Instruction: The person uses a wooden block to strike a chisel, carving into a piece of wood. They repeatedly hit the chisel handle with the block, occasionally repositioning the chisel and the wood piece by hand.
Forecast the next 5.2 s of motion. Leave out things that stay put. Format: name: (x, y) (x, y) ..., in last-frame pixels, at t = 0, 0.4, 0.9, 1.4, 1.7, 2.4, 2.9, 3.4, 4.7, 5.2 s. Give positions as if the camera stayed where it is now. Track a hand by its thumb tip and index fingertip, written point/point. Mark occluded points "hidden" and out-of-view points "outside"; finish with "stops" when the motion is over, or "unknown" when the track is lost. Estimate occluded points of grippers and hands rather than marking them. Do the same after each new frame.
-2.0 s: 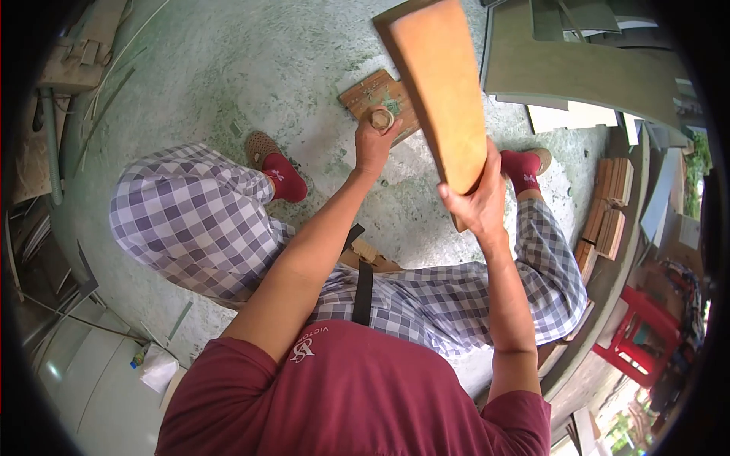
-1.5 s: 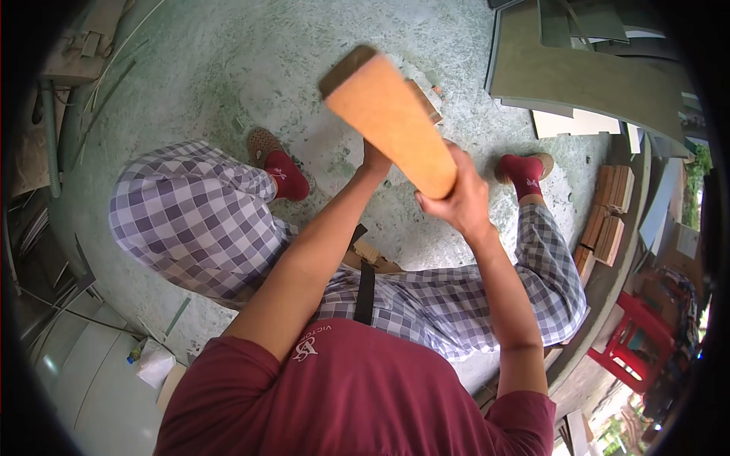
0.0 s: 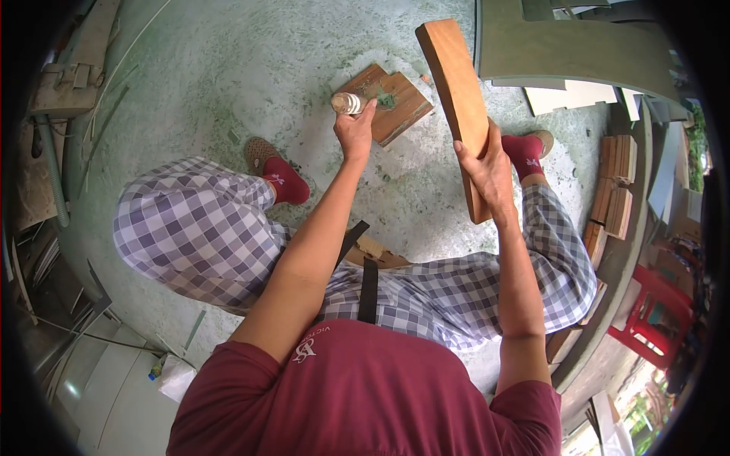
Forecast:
long curved wooden block: (462, 108) (457, 112) (459, 100) (413, 104) (411, 114) (412, 127) (488, 118) (491, 121) (473, 118) (396, 121)
wooden-handled chisel: (354, 106) (358, 108) (374, 111) (380, 106) (380, 105) (394, 130) (403, 146) (349, 98) (351, 106) hidden
left hand: (374, 102)/(367, 103) (378, 103)/(370, 107) (393, 109)/(376, 103) (393, 108)/(379, 102) (395, 106)/(381, 102) (400, 110)/(391, 104) (409, 152)/(410, 134) (366, 87)/(360, 90) (370, 99)/(360, 110) (372, 107)/(363, 100)
right hand: (454, 146)/(484, 121) (451, 147)/(479, 122) (441, 152)/(477, 114) (410, 172)/(442, 117) (412, 166)/(442, 117) (417, 172)/(444, 129) (476, 143)/(498, 130) (478, 145)/(502, 129) (462, 141)/(488, 123) (419, 152)/(428, 105)

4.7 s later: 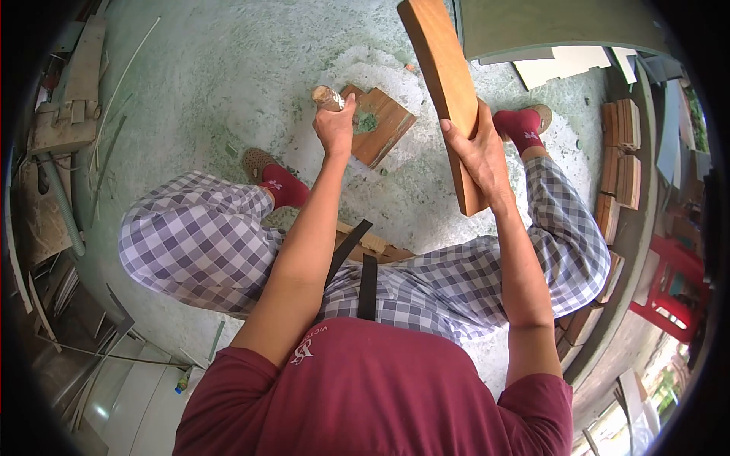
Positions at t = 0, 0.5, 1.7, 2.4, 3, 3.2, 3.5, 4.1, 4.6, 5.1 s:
long curved wooden block: (452, 97) (370, 112) (299, 91) (331, 91) (480, 111) (484, 114) (477, 114) (470, 114) (408, 93) (399, 106)
wooden-handled chisel: (334, 105) hidden hidden (314, 120) (328, 98) (340, 100) (348, 101) (356, 102) (365, 99) (368, 98)
left hand: (352, 96)/(345, 108) (355, 103)/(345, 97) (338, 105)/(331, 98) (326, 108)/(324, 114) (341, 88)/(335, 93) (352, 94)/(346, 97) (364, 99)/(356, 102) (373, 104)/(362, 98) (382, 104)/(368, 96) (385, 102)/(371, 92)
right hand: (441, 122)/(470, 101) (398, 140)/(400, 91) (315, 121)/(316, 80) (340, 118)/(359, 79) (472, 129)/(493, 116) (475, 131)/(495, 118) (468, 131)/(490, 118) (461, 134)/(483, 118) (419, 144)/(438, 90) (411, 139)/(421, 90)

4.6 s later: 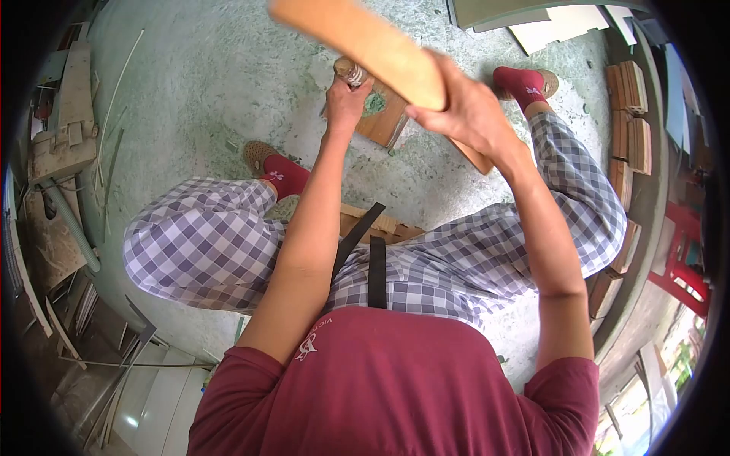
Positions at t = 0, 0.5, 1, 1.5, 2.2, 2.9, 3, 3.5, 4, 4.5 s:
long curved wooden block: (394, 63) (388, 78) (375, 44) (369, 64) (368, 50) (368, 33) (375, 28) (387, 28) (471, 63) (474, 64)
wooden-handled chisel: (355, 78) (358, 76) (361, 75) (360, 82) (361, 74) (360, 64) (359, 62) (375, 56) (303, 84) (326, 84)
left hand: (373, 80)/(358, 74) (377, 77)/(361, 69) (377, 80)/(362, 71) (377, 75)/(360, 64) (375, 75)/(359, 64) (378, 69)/(361, 59) (376, 70)/(361, 59) (387, 60)/(373, 49) (304, 71)/(303, 74) (338, 74)/(321, 75)
right hand: (411, 114)/(426, 57) (404, 111)/(409, 59) (384, 86)/(393, 30) (378, 91)/(387, 38) (374, 82)/(389, 31) (367, 62)/(387, 20) (362, 57)/(386, 16) (381, 53)/(407, 24) (467, 61)/(474, 62) (470, 63)/(477, 67)

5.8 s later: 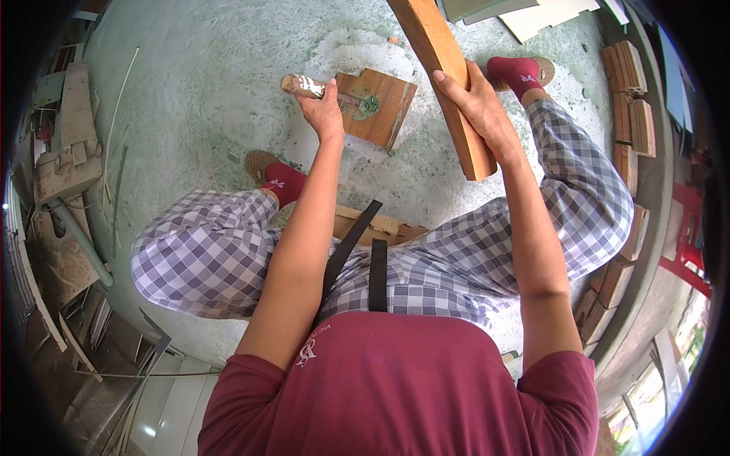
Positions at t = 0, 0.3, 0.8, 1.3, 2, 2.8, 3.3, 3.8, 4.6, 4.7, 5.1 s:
long curved wooden block: (443, 66) (428, 67) (424, 67) (412, 63) (335, 56) (447, 64) (433, 64) (343, 53) (329, 69) (340, 69) (446, 71)
wooden-handled chisel: (321, 90) (327, 89) (325, 89) (328, 88) (333, 93) (322, 87) (326, 89) (334, 88) (333, 94) (338, 92) (301, 103)
left hand: (331, 82)/(310, 83) (341, 83)/(315, 80) (341, 82)/(317, 80) (344, 82)/(319, 78) (349, 90)/(319, 78) (337, 78)/(318, 79) (343, 80)/(328, 82) (352, 81)/(330, 77) (349, 84)/(323, 75) (350, 83)/(328, 74) (303, 90)/(290, 96)
right hand: (438, 78)/(455, 67) (422, 89)/(446, 68) (418, 93)/(444, 70) (405, 91)/(436, 58) (359, 102)/(361, 47) (440, 80)/(460, 59) (427, 89)/(450, 64) (362, 85)/(369, 32) (357, 93)/(349, 48) (364, 94)/(361, 51) (439, 88)/(461, 67)

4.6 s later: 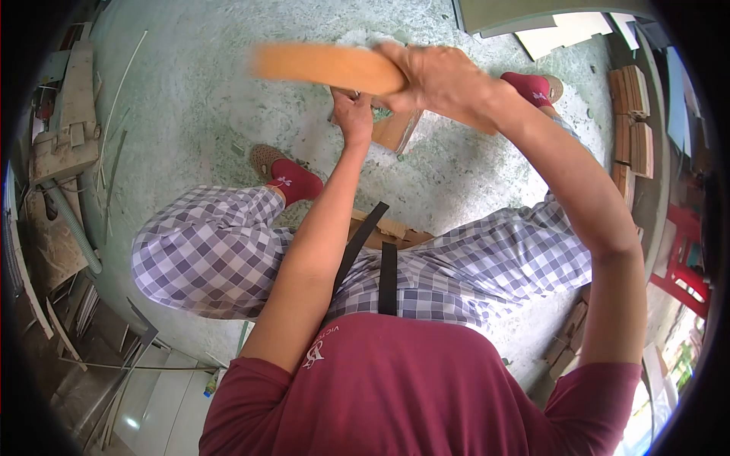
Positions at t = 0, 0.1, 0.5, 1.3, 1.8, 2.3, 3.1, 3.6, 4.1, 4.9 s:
long curved wooden block: (359, 71) (369, 72) (474, 86) (450, 84) (325, 78) (409, 84) (488, 84) (513, 141) (512, 166) (471, 164)
wooden-handled chisel: (350, 95) (355, 94) (314, 101) (336, 104) (336, 106) (323, 116) (373, 89) (423, 120) stops
notched wooden board with green carving: (387, 123) (387, 123) (387, 123) (387, 123) (387, 123) (387, 123) (394, 110) (370, 109) stops
left hand: (368, 87)/(342, 74) (369, 85)/(347, 74) (318, 87)/(302, 93) (347, 93)/(326, 95) (353, 94)/(332, 89) (325, 105)/(309, 112) (392, 92)/(380, 86) (438, 125)/(432, 113) (441, 121)/(437, 109) (433, 118)/(428, 106)
right hand: (386, 98)/(380, 51) (392, 100)/(391, 56) (469, 104)/(485, 83) (446, 105)/(466, 75) (361, 101)/(348, 58) (411, 118)/(431, 78) (483, 102)/(494, 91) (506, 158)/(512, 142) (508, 181)/(506, 163) (479, 162)/(463, 165)

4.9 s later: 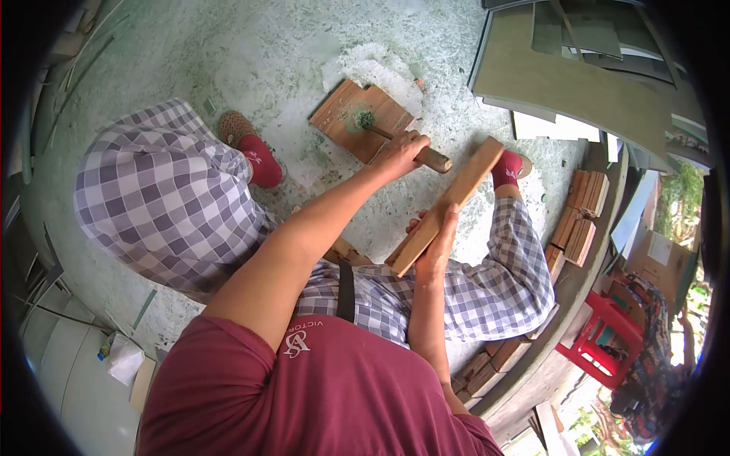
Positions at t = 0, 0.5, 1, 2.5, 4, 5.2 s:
long curved wooden block: (447, 206) (455, 206) (452, 208) (447, 190) (462, 146) (466, 179)
wooden-handled chisel: (414, 149) (346, 72) (350, 85) (354, 86) (399, 111) (415, 125)
left hand: (421, 155)/(423, 144) (367, 71)/(351, 65) (374, 84)/(351, 78) (376, 84)/(355, 77) (412, 117)/(405, 103) (420, 135)/(421, 117)
right hand: (458, 207)/(437, 205) (471, 206)/(446, 204) (466, 207)/(445, 205) (448, 194)/(441, 197) (420, 167)/(455, 154) (464, 181)/(463, 186)

